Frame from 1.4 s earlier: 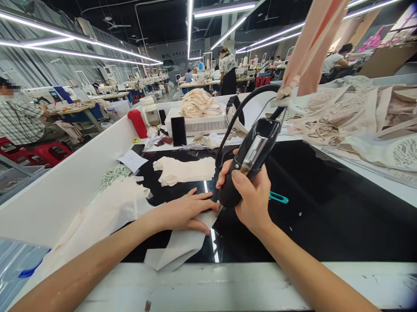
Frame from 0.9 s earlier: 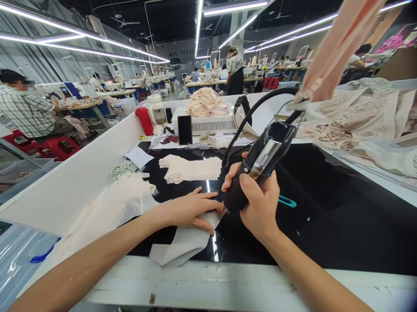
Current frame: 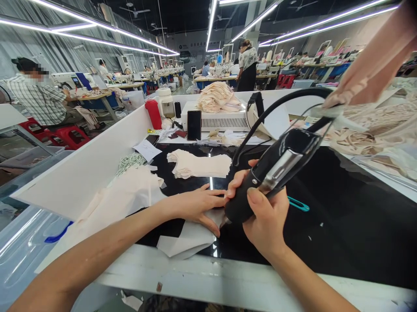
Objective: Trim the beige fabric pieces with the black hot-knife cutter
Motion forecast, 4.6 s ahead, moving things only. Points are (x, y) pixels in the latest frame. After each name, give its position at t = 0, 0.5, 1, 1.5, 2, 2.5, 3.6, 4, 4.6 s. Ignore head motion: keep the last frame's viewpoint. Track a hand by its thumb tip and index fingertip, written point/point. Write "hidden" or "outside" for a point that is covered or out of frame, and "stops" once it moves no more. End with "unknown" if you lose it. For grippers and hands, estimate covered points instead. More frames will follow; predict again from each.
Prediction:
black hot-knife cutter: (271, 175) (276, 172) (276, 173) (285, 170) (306, 188) (298, 202) (264, 154) (271, 158) (280, 160)
beige fabric piece: (193, 235) (193, 235) (199, 238) (208, 229) (205, 232) (207, 235) stops
left hand: (219, 236)/(235, 214) (222, 238)/(233, 216) (214, 222)/(214, 220) (202, 224)/(212, 228) (206, 208)/(218, 208) (211, 213)/(217, 214) (212, 213)/(221, 215) (210, 214)/(221, 217) (212, 215)/(223, 219)
right hand: (243, 185)/(248, 174) (248, 182)/(255, 167) (240, 184)/(253, 175) (257, 178)/(264, 165) (273, 200)/(280, 179) (284, 206)/(288, 181) (240, 161)/(253, 150) (246, 165)/(259, 152) (253, 166)/(265, 153)

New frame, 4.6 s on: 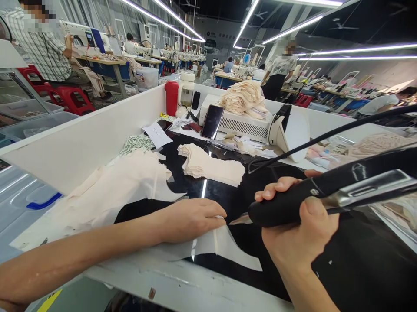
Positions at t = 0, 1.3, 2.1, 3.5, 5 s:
black hot-knife cutter: (332, 191) (341, 203) (409, 249) (376, 218) (398, 178)
beige fabric piece: (207, 243) (206, 243) (188, 221) (188, 222) (180, 240)
left hand: (214, 221)/(224, 228) (212, 232)/(221, 236) (212, 245)/(227, 251) (205, 240)/(230, 251) (225, 209)/(220, 213)
right hand: (296, 190)/(307, 176) (295, 202)/(305, 185) (341, 242)/(343, 214) (305, 210)/(311, 193) (272, 243)/(262, 222)

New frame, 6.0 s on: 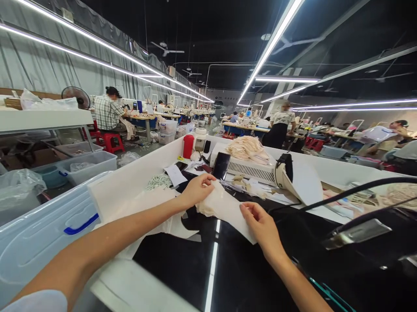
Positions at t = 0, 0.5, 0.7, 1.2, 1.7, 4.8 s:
left hand: (212, 188)/(215, 182) (212, 191)/(208, 190) (204, 192)/(205, 188) (163, 197)/(160, 201) (166, 194)/(161, 196) unknown
right hand: (239, 204)/(238, 209) (244, 205)/(243, 204) (246, 207)/(247, 203) (242, 218)/(240, 216) (234, 228)/(232, 226) unknown

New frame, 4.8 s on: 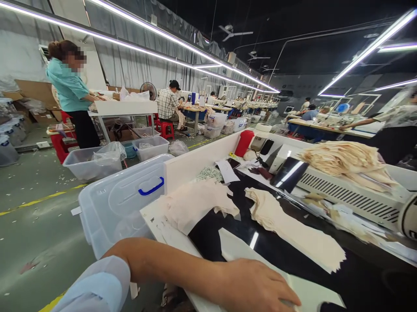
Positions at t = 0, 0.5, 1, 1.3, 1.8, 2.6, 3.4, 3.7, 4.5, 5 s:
beige fabric piece: hidden (280, 277) (265, 274) (261, 271) (257, 270) (256, 267) (258, 266) (257, 265) (257, 266) (254, 264)

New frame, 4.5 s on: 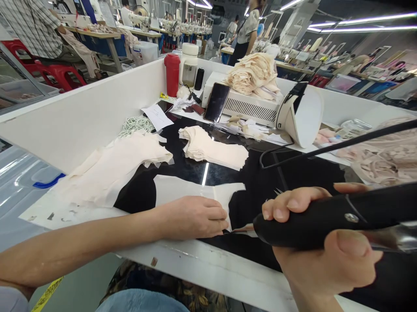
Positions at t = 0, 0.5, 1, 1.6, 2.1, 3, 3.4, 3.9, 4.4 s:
black hot-knife cutter: (345, 218) (353, 209) (349, 207) (347, 209) (414, 214) (405, 190) (401, 188) (390, 187) (404, 196)
beige fabric piece: (197, 192) (195, 192) (195, 192) (195, 192) (191, 201) (179, 203) stops
left hand: (226, 231)/(225, 228) (225, 229)/(223, 227) (223, 230)/(224, 228) (225, 229)/(227, 225) (220, 251)/(216, 248) (235, 223)/(233, 218) (235, 224)/(230, 219) stops
right hand: (334, 224)/(336, 191) (333, 208)/(346, 184) (308, 201)/(331, 183) (306, 202)/(327, 185) (366, 203)/(379, 187) (343, 182)/(353, 172) (338, 180)/(349, 173) (332, 178)/(345, 172) (336, 189)/(350, 179)

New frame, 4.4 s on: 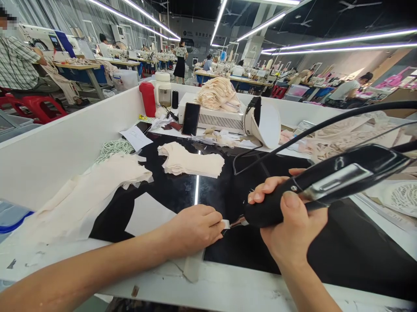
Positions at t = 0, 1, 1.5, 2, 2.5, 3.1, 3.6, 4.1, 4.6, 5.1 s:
black hot-knife cutter: (323, 184) (320, 182) (313, 189) (299, 187) (289, 182) (303, 189) (297, 191) (305, 197) (306, 202) (311, 222)
beige fabric piece: (167, 220) (165, 219) (170, 219) (172, 220) (173, 220) (173, 220) stops
left hand: (222, 233)/(216, 231) (213, 233)/(210, 233) (211, 230)/(211, 236) (216, 230)/(215, 234) (217, 230)/(216, 234) (215, 229)/(215, 233) (212, 228)/(214, 235) (213, 229)/(214, 234) (206, 229)/(212, 235) (192, 234)/(205, 241)
right hand: (280, 186)/(293, 175) (277, 182)/(293, 173) (279, 185)/(297, 174) (282, 181)/(295, 168) (264, 178)/(283, 166) (283, 185)/(296, 171) (272, 189)/(287, 175) (284, 194)/(296, 177) (279, 196)/(298, 182) (280, 213)/(305, 197)

